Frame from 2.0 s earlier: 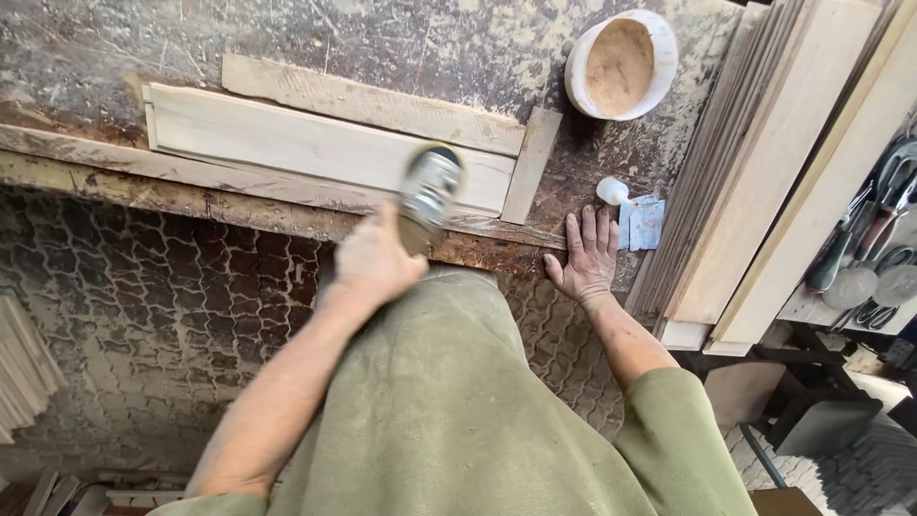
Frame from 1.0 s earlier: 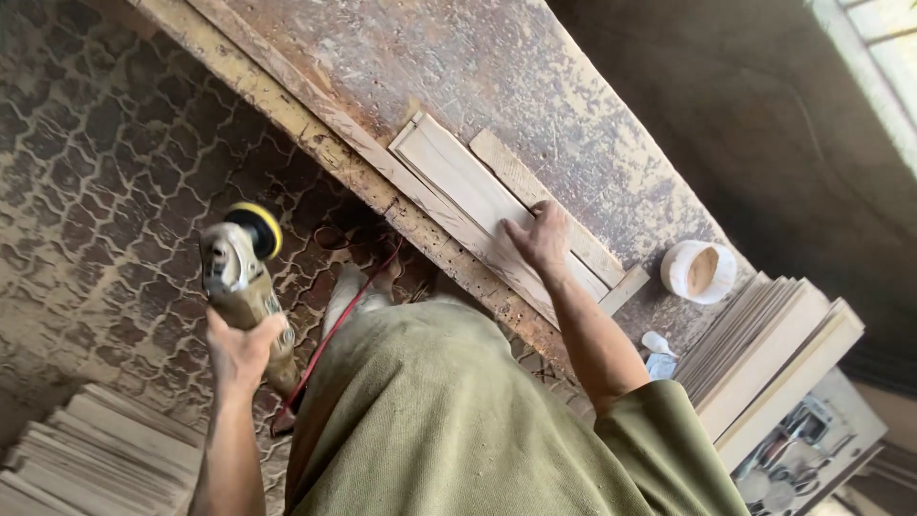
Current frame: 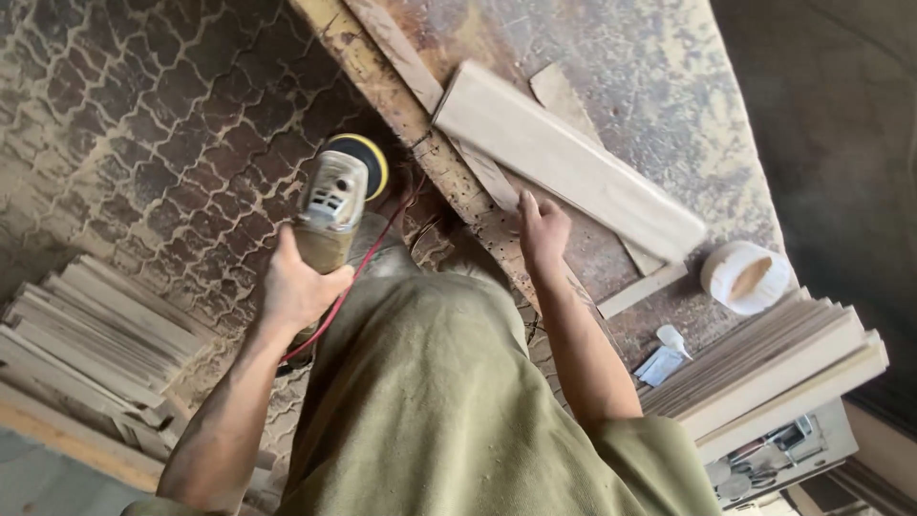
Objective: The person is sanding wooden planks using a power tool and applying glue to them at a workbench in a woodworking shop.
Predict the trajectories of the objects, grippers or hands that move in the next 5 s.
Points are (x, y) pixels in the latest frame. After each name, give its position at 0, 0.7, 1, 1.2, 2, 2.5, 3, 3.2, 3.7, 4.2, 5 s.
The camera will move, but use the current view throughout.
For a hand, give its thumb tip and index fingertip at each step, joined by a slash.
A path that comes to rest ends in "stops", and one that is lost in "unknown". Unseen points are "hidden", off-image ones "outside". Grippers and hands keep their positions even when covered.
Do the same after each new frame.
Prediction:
angle grinder sander with yellow disc: (328, 229) (338, 232) (333, 223) (336, 201) (360, 215) (365, 213) (366, 214) (366, 214) (366, 178) (360, 210) (286, 282)
pale cream wooden plank: (570, 163) (545, 179) (549, 168) (552, 165) (577, 170) (578, 170) (580, 171) (580, 171) (577, 170) (573, 170) (563, 228)
left hand: (353, 272)/(305, 229) (361, 261)/(317, 222) (341, 241)/(352, 207) (366, 231)/(322, 186) (351, 209)/(385, 217) (356, 210)/(388, 214) (358, 210)/(390, 214) (357, 213)/(389, 212) (382, 190)/(379, 131) (378, 216)/(359, 188) (292, 292)/(294, 272)
right hand: (516, 195)/(512, 212) (470, 200)/(481, 129) (479, 189)/(480, 126) (480, 190)/(479, 125) (495, 193)/(490, 124) (497, 194)/(491, 126) (498, 192)/(493, 125) (499, 190)/(493, 124) (497, 191)/(497, 123) (496, 194)/(491, 126) (529, 253)/(538, 188)

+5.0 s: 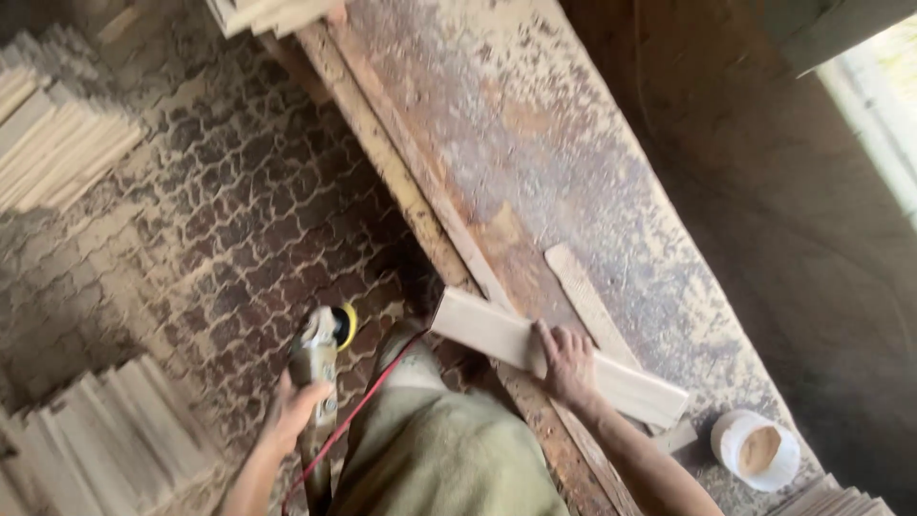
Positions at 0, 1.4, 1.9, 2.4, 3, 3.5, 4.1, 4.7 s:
angle grinder sander with yellow disc: (317, 380) hidden hidden (352, 261) (334, 279) (363, 267) (484, 254) (563, 359)
tan wooden plank: (714, 409) (714, 409) (714, 409) outside (562, 278) (581, 299) (558, 273) (558, 273)
right hand: (526, 373)/(539, 318) (427, 262)/(436, 239) (652, 488)/outside (662, 507)/outside (543, 349)/(572, 310) (577, 374)/(597, 354) (555, 387)/(580, 371) (567, 393)/(586, 384)

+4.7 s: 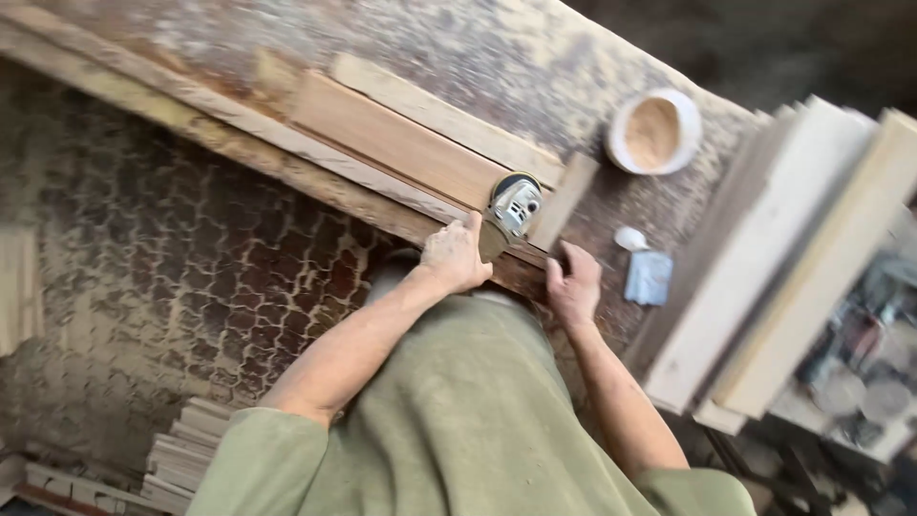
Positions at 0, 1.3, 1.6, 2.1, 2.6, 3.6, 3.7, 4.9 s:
angle grinder sander with yellow disc: (496, 232) (434, 228) (304, 175) (355, 205) (466, 246) (469, 263) (448, 258) (237, 286)
tan wooden plank: (408, 146) (408, 146) (408, 146) (408, 146) (408, 146) (408, 146) (408, 146) (416, 215)
left hand: (486, 264)/(470, 228) (429, 258)/(409, 222) (323, 206)/(286, 176) (367, 233)/(331, 201) (452, 278)/(437, 237) (456, 295)/(445, 262) (439, 290)/(423, 252) (260, 288)/(238, 275)
right hand: (548, 263)/(562, 242) (539, 219)/(576, 220) (538, 220)/(585, 221) (552, 204)/(580, 211) (539, 202)/(582, 211) (539, 210)/(579, 212) (542, 211)/(579, 214) (446, 224)/(457, 198)

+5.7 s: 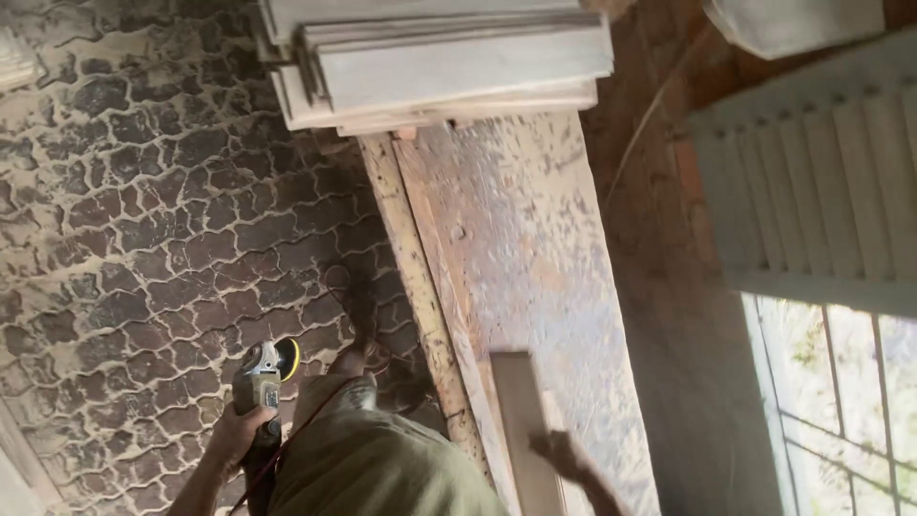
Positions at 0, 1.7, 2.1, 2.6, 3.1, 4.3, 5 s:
angle grinder sander with yellow disc: (259, 401) (400, 353) (370, 360) (403, 377) (557, 366) (642, 511) (655, 414)
pinkish white wooden plank: hidden outside outside (647, 395) (620, 380) (615, 391) (615, 391)
left hand: (270, 413)/(274, 407) (362, 347)/(357, 343) (361, 343)/(325, 322) (377, 379)/(353, 353) (502, 368)/(486, 316) (568, 487)/(577, 449) (589, 393)/(589, 348)
right hand: (529, 443)/(541, 456) outside outside (566, 421)/(589, 409) (561, 459)/(585, 437) (529, 494)/(564, 500) (570, 474)/(595, 458)

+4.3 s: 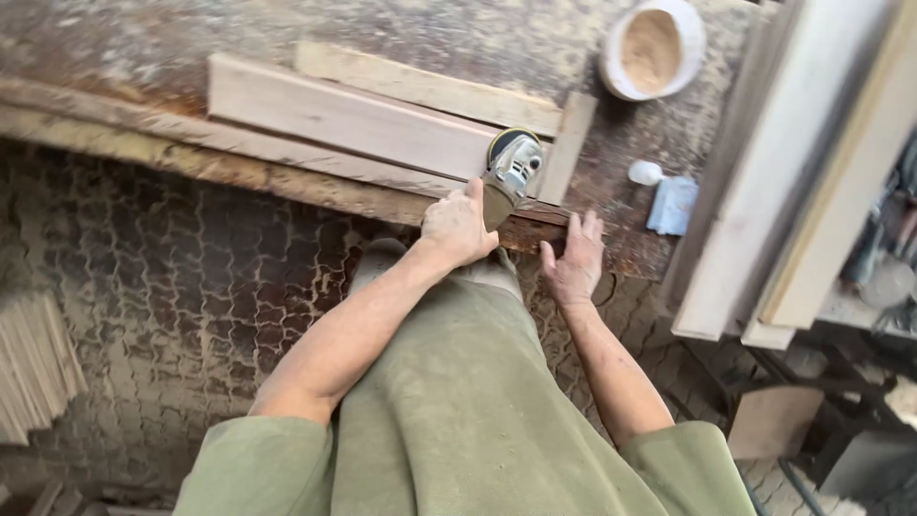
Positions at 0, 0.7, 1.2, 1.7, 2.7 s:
angle grinder sander with yellow disc: (499, 198) (233, 203) outside (130, 136) (215, 256)
small white glue bottle: (645, 172) (645, 172) (645, 172) (645, 172) (590, 214)
left hand: (494, 232)/(471, 193) (288, 215)/(232, 196) outside (170, 124)/(131, 110) (520, 280)/(498, 234)
right hand: (542, 245)/(576, 213) (426, 249)/(439, 203) (174, 364)/(197, 350) (367, 246)/(382, 204) (567, 227)/(580, 198)

